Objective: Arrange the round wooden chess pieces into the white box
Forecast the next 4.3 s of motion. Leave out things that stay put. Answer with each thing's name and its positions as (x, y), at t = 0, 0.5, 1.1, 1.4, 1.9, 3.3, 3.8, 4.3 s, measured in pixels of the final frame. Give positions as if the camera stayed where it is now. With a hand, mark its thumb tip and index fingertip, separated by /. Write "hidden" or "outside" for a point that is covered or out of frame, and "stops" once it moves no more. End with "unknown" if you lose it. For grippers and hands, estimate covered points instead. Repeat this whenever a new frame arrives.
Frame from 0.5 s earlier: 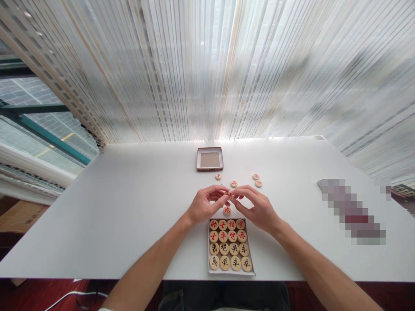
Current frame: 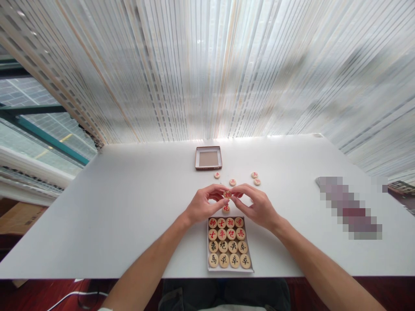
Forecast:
round wooden chess piece with red character: (228, 194) (226, 199) (205, 239) (213, 253) (213, 249) (213, 246) stops
left hand: (229, 200)/(230, 190) (228, 208)/(230, 199) (207, 247)/(206, 235) (214, 262)/(214, 253) (215, 254)/(216, 254) (217, 253)/(219, 251) (216, 253)/(217, 250) (225, 198)/(226, 197)
right hand: (235, 199)/(230, 193) (232, 202)/(230, 198) (232, 209)/(228, 209) (232, 209)/(229, 210) (232, 209)/(229, 210) (232, 207)/(230, 208) (232, 206)/(230, 207) (243, 190)/(237, 188)

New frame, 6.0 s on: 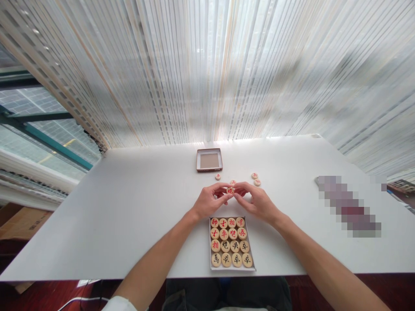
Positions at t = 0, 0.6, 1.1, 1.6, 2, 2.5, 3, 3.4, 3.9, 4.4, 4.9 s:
round wooden chess piece with red character: (230, 190) (232, 190) (231, 190) (232, 190) (232, 189) (233, 190) (234, 190) (238, 194) (240, 240) (225, 249) (225, 246)
left hand: (233, 196)/(233, 187) (232, 195)/(231, 188) (231, 195)/(232, 188) (231, 195)/(232, 188) (231, 194)/(231, 188) (231, 194)/(231, 189) (226, 190)/(227, 187) (224, 193)/(227, 192) stops
right hand: (236, 195)/(232, 188) (235, 196)/(233, 189) (235, 196)/(232, 188) (235, 196)/(231, 186) (235, 195)/(231, 188) (236, 196)/(231, 189) (235, 195)/(233, 188) (237, 196)/(238, 192) (240, 248)/(242, 244) (226, 252)/(226, 253) (227, 249)/(224, 250)

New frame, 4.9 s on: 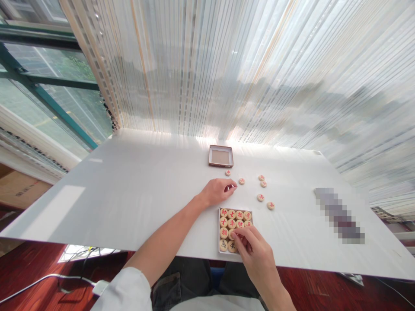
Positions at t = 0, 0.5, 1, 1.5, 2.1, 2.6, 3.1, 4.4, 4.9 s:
round wooden chess piece with red character: (228, 173) (228, 173) (228, 173) (228, 173) (228, 173) hidden hidden (238, 180) (237, 181)
left hand: (235, 188)/(236, 188) (235, 188)/(236, 188) (234, 188)/(236, 188) (228, 179)/(233, 176) (229, 180)/(232, 179) (230, 182)/(234, 171) (231, 184)/(233, 183) (241, 183)/(237, 183) (240, 181)/(237, 180)
right hand: (237, 236)/(234, 237) (238, 239)/(234, 238) (270, 197)/(265, 195) (244, 180)/(241, 177) (253, 180)/(249, 178) (262, 175)/(258, 174) (255, 178)/(251, 177) (244, 184)/(241, 178) (243, 184)/(241, 179)

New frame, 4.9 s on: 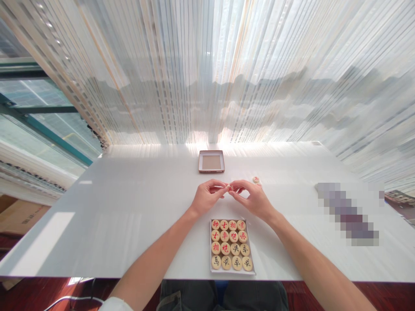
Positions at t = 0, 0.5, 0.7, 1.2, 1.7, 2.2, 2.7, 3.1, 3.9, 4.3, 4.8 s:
round wooden chess piece with red character: (228, 187) (230, 188) (233, 183) (254, 211) (259, 229) (258, 235) (249, 248) (234, 252) stops
right hand: (232, 192)/(230, 186) (232, 192)/(229, 187) (235, 187)/(233, 181) (254, 218)/(254, 206) (258, 236)/(257, 224) (264, 237)/(260, 228) (250, 254)/(248, 249) (238, 258)/(234, 255) (238, 252)/(235, 247) (242, 259)/(233, 252) (254, 249)/(248, 244)

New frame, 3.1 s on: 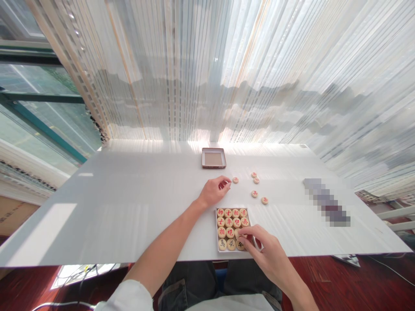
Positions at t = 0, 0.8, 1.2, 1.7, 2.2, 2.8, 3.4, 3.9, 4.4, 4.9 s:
left hand: (230, 184)/(231, 184) (230, 184)/(231, 184) (231, 185)/(232, 185) (231, 185)/(232, 185) (230, 184)/(231, 185) (232, 185)/(232, 185) (230, 178)/(228, 177) (229, 177)/(231, 177) (229, 178)/(227, 177) (229, 177)/(227, 174)
right hand: (244, 238)/(239, 236) (243, 233)/(240, 230) (246, 239)/(239, 233) (258, 229)/(252, 226) (253, 165)/(249, 166) (237, 181)/(234, 175) (232, 181)/(230, 174) (231, 183)/(227, 174) (231, 182)/(227, 174) (233, 178)/(231, 172)

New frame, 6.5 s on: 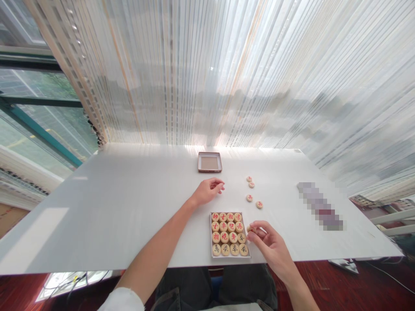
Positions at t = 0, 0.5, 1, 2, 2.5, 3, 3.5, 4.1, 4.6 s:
round wooden chess piece with red character: (250, 230) (251, 238) (245, 237) (241, 237) stops
round wooden chess piece with red character: (249, 198) (249, 198) (249, 198) (249, 198) (249, 198) (249, 198) (232, 192) (225, 187) (225, 187)
round wooden chess piece with red character: (259, 205) (259, 205) (259, 205) (259, 205) (259, 205) (259, 205) (240, 192) (230, 189) (230, 189)
round wooden chess piece with red character: (251, 185) (251, 185) (251, 185) (251, 185) (251, 185) (251, 185) (251, 182) (251, 179) (237, 186)
right hand: (250, 233)/(250, 227) (252, 240)/(252, 238) (249, 237)/(247, 237) (243, 233)/(242, 234) (250, 229)/(247, 231) (255, 206)/(255, 196) (233, 192)/(233, 191) (248, 176)/(247, 175) (236, 186)/(232, 183)

